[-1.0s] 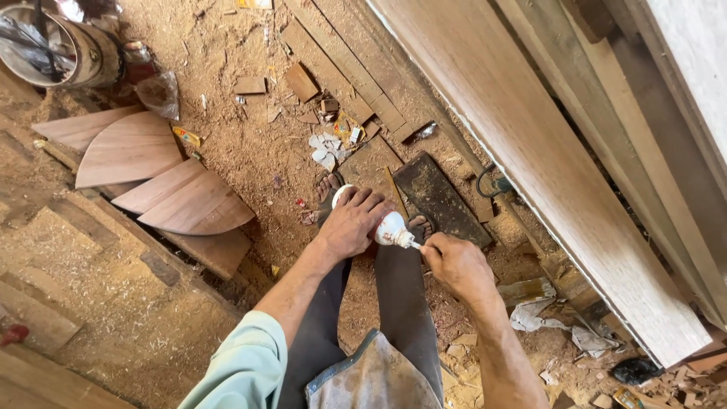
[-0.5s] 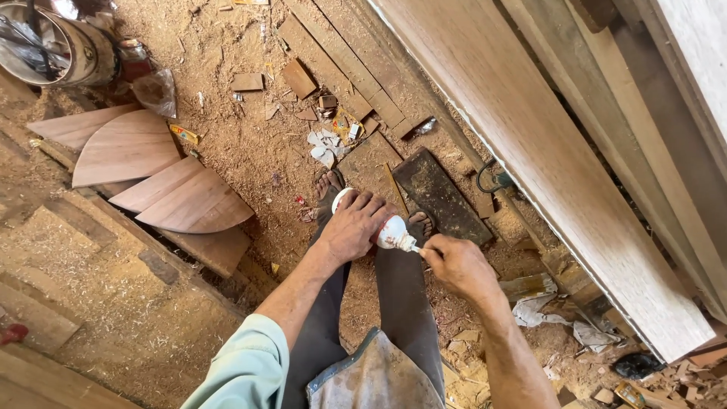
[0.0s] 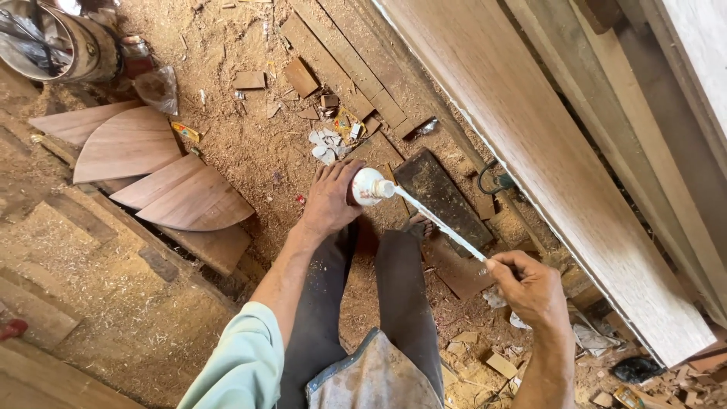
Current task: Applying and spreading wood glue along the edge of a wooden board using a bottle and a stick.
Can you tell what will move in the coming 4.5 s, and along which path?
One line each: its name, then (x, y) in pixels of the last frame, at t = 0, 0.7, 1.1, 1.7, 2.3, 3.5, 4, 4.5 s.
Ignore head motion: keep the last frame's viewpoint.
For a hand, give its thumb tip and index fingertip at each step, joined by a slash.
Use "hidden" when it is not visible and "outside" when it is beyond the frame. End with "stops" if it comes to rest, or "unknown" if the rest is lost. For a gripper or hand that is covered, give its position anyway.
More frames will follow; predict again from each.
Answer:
white plastic glue bottle: (367, 187) (366, 188) (362, 188) (362, 191) (358, 191) (357, 191) (349, 179) (341, 181)
thin glue-coated spreader stick: (443, 226) (467, 157) (476, 154) (468, 141) (454, 131) (472, 151) (429, 159) (407, 217)
left hand: (358, 206)/(364, 161) (365, 210)/(362, 165) (360, 212)/(357, 167) (360, 213)/(357, 168) (355, 214)/(352, 170) (354, 213)/(351, 170) (352, 202)/(342, 157) (333, 198)/(334, 152)
right hand: (490, 265)/(487, 268) (493, 218)/(496, 214) (497, 215)/(505, 214) (490, 201)/(499, 201) (481, 195)/(483, 193) (496, 210)/(492, 207) (469, 213)/(466, 211) (465, 243)/(460, 239)

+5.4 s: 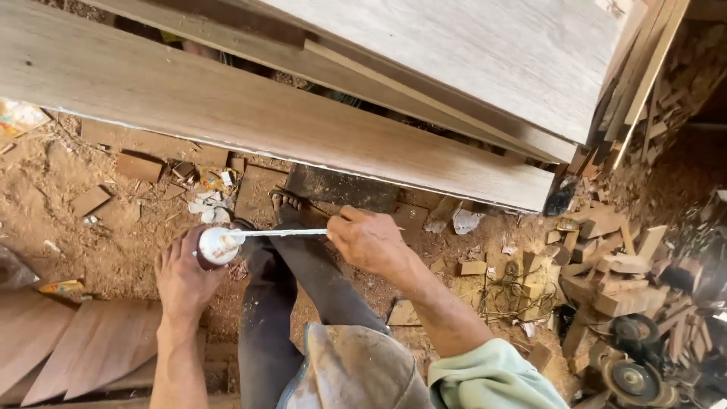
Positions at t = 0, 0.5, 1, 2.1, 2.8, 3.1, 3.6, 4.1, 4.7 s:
white plastic glue bottle: (217, 245) (224, 247) (231, 250) (174, 239) (182, 245) (184, 243) (187, 243) (185, 247) (181, 249)
thin glue-coated spreader stick: (284, 233) (284, 239) (281, 236) (227, 177) (201, 152) (194, 151) (189, 147) (174, 148) (108, 144)
left hand: (223, 265)/(200, 225) (221, 269)/(208, 231) (228, 264)/(221, 229) (189, 261)/(147, 226) (196, 270)/(157, 234) (199, 270)/(159, 232) (200, 269)/(162, 235) (200, 271)/(160, 237) (196, 273)/(155, 240)
right hand: (332, 231)/(340, 234) (313, 243)/(326, 236) (294, 238)/(294, 235) (284, 196)/(283, 193) (261, 188)/(262, 181) (256, 186)/(256, 180) (255, 186)/(253, 181) (243, 183)/(241, 177) (195, 176)/(194, 171)

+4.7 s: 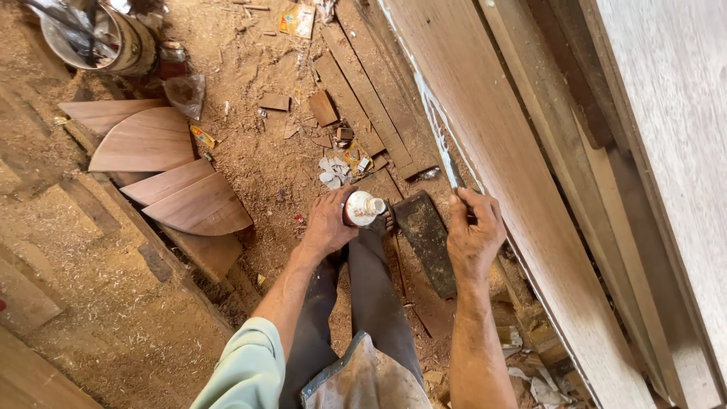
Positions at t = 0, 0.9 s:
left hand: (352, 232)/(355, 188) (353, 225)/(338, 186)
right hand: (457, 198)/(460, 194) (448, 189)/(449, 183)

